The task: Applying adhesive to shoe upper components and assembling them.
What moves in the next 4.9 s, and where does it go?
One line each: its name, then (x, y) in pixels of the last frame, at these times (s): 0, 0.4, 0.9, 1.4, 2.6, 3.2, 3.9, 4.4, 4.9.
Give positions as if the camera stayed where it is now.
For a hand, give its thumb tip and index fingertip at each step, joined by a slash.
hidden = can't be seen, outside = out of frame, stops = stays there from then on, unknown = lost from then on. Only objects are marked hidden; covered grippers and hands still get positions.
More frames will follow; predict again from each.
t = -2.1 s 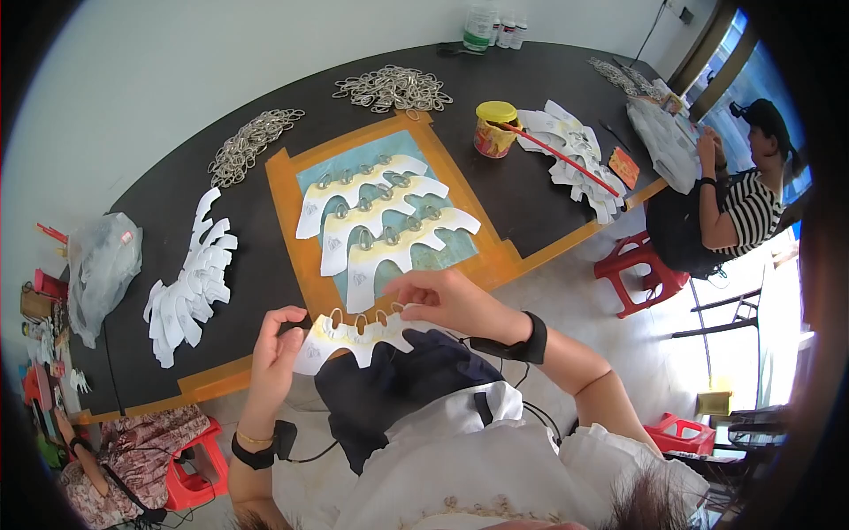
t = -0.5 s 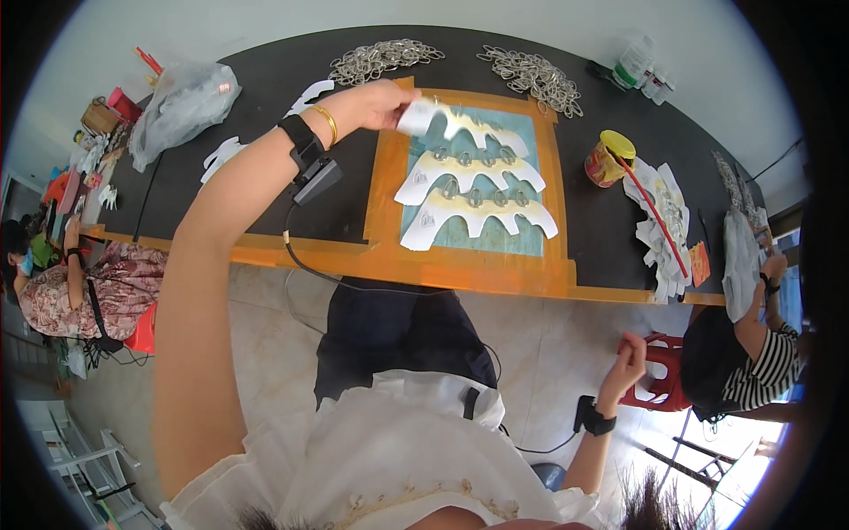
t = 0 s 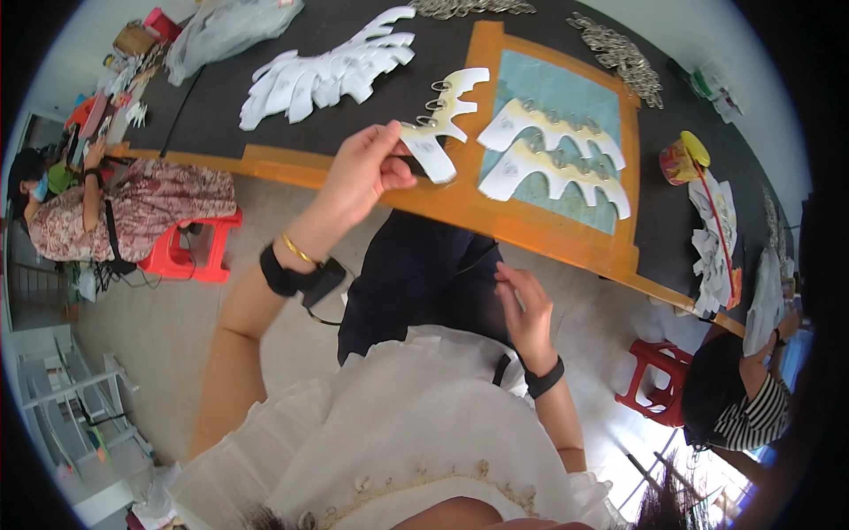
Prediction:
white shoe upper piece with metal rings: (442, 119) (438, 191) (462, 202) (460, 204) (469, 199) (464, 197) stops
left hand: (392, 124)/(404, 142) (412, 231)/(424, 243) (438, 245)/(465, 245) (445, 242)/(462, 245) (453, 234)/(472, 245) (447, 228)/(464, 236) (452, 236)/(458, 239) (453, 247)/(452, 239) (461, 239)/(466, 237)
right hand: (508, 283)/(500, 276) (464, 230)/(469, 201) (482, 247)/(482, 227) (486, 256)/(487, 238) (475, 246)/(481, 241) (478, 251)/(486, 247) (467, 249)/(471, 241) (471, 240)/(472, 234) (495, 227)/(513, 225)

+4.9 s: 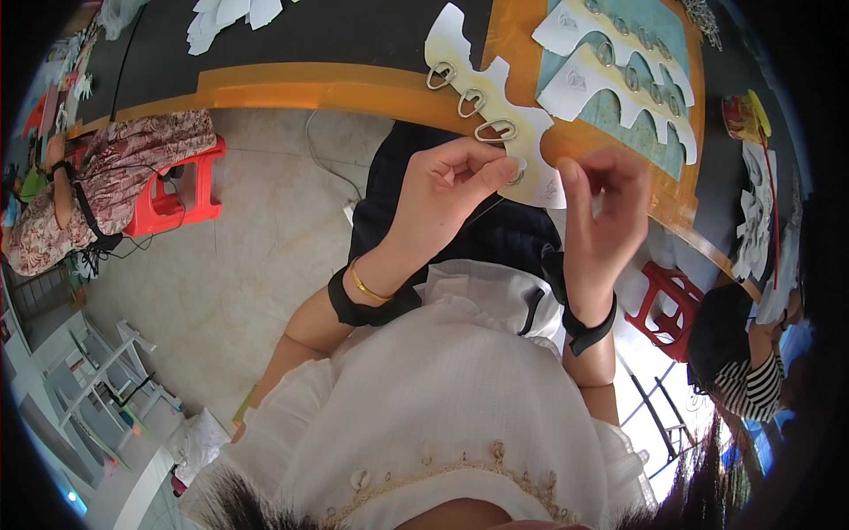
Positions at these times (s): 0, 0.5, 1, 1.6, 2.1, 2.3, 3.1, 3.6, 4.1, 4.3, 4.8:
white shoe upper piece with metal rings: (507, 117) (511, 120) (509, 122) (508, 123) (518, 133) (525, 133) (549, 93) (537, 93) stops
left hand: (511, 168)/(513, 163) (511, 170)/(514, 167) (496, 164)/(510, 171) (510, 181)/(506, 175) (518, 197)/(512, 181) (523, 200)/(525, 185) (560, 133)/(567, 124) (549, 151)/(548, 117) (546, 143)/(545, 121) (550, 135)/(543, 120) (546, 139)/(546, 113)
right hand: (563, 159)/(585, 160) (535, 186)/(552, 184) (518, 185)/(537, 181) (535, 183)/(548, 181) (536, 197)/(555, 180) (541, 196)/(564, 166) (582, 157)/(601, 159) (569, 160)/(580, 157) (567, 165)/(577, 163) (562, 162)/(570, 167) (564, 150)/(559, 153)

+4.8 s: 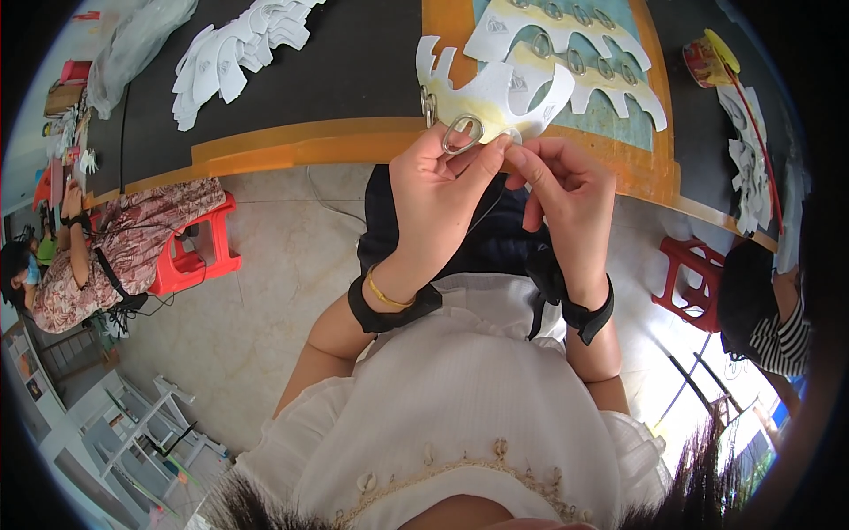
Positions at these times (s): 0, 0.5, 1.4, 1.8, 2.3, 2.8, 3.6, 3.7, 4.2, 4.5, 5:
white shoe upper piece with metal rings: (483, 109) (451, 102) (477, 104) (469, 106) (469, 106) (471, 106) (490, 102) (487, 100) (482, 97) (480, 98) (476, 107)
left hand: (495, 149)/(491, 124) (472, 135)/(466, 119) (495, 139)/(481, 130) (490, 137)/(472, 136) (485, 138)/(472, 128) (487, 134)/(471, 126) (511, 135)/(489, 137) (508, 133)/(488, 134) (501, 128)/(484, 122) (499, 132)/(486, 116) (487, 124)/(491, 122)
right hand: (515, 155)/(515, 158) (561, 146)/(558, 151) (516, 148)/(521, 152) (506, 145)/(507, 146) (506, 143)/(504, 146) (511, 145)/(510, 160) (527, 162)/(531, 186) (522, 164)/(526, 186) (515, 149)/(514, 164) (519, 155)/(511, 150) (497, 170)/(498, 156)

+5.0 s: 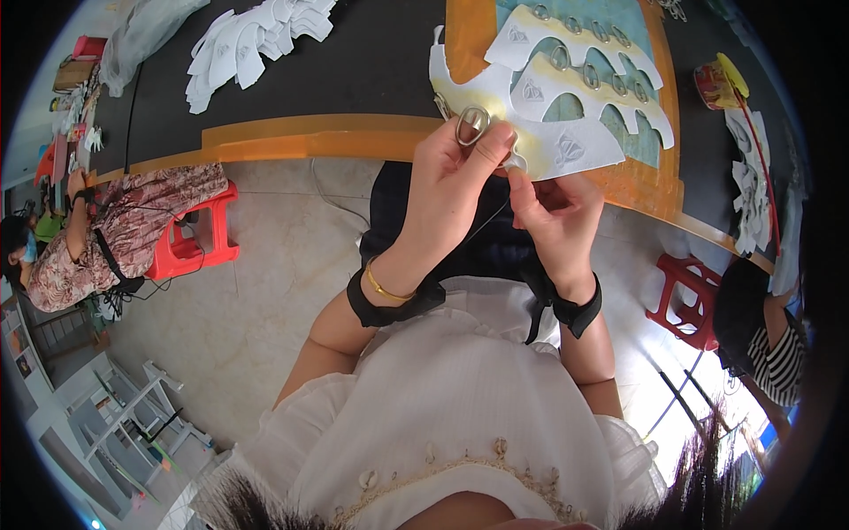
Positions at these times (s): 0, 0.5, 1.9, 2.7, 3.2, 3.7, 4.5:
left hand: (505, 130)/(507, 128) (501, 118)/(502, 110) (517, 134)/(513, 120) (518, 121)/(518, 103) (520, 128)/(521, 109) (520, 132)/(523, 112) (523, 136)/(526, 116)
right hand: (509, 176)/(510, 162) (543, 194)/(554, 176) (520, 134)/(539, 142) (568, 160)/(627, 113) (541, 135)/(614, 93) (546, 134)/(621, 97) (545, 138)/(620, 102)

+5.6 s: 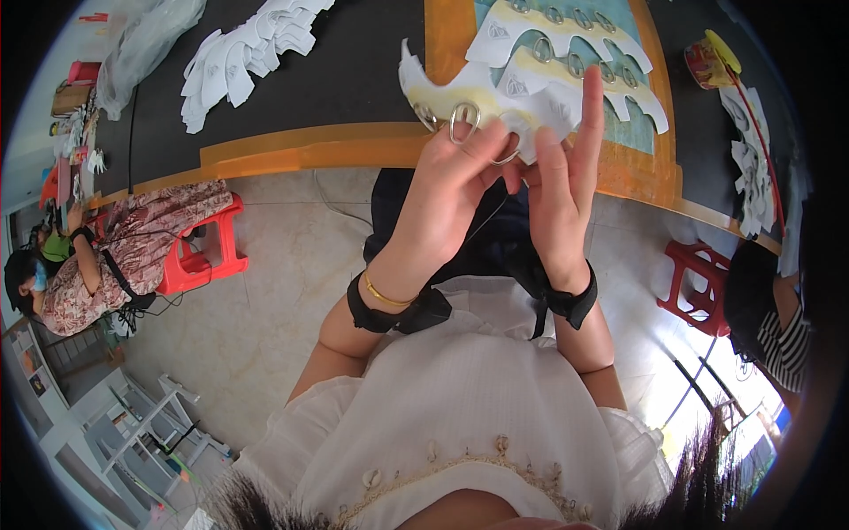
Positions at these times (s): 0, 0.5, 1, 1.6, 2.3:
white shoe upper piece with metal rings: (486, 105) (485, 165) (478, 169) (476, 175) (483, 178)
left hand: (496, 121)/(509, 115) (502, 211)/(499, 186) (487, 236)/(492, 206) (458, 205)/(481, 194) (475, 200)/(492, 184)
right hand: (541, 137)/(588, 74) (626, 175)/(667, 130) (510, 189)/(513, 142) (503, 206)/(499, 183) (518, 196)/(512, 174)

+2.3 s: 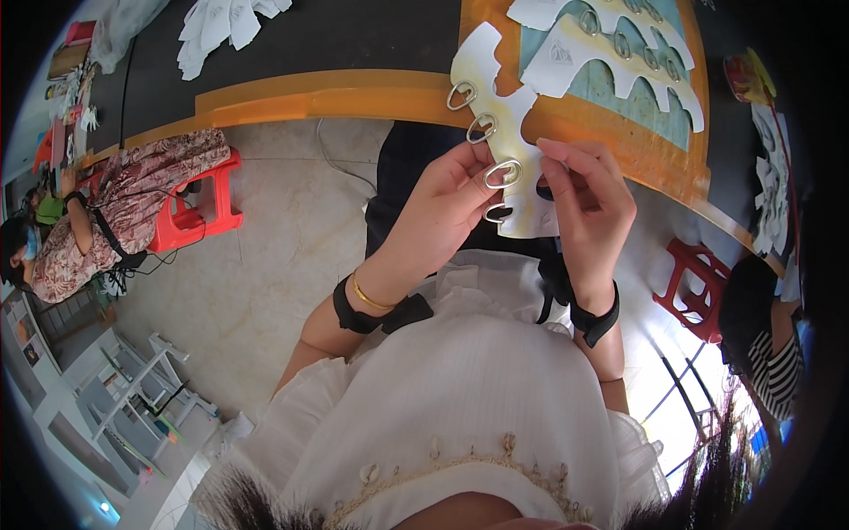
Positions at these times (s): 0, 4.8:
white shoe upper piece with metal rings: (512, 146) (518, 127)
left hand: (503, 168)/(521, 153) (498, 150)/(516, 154)

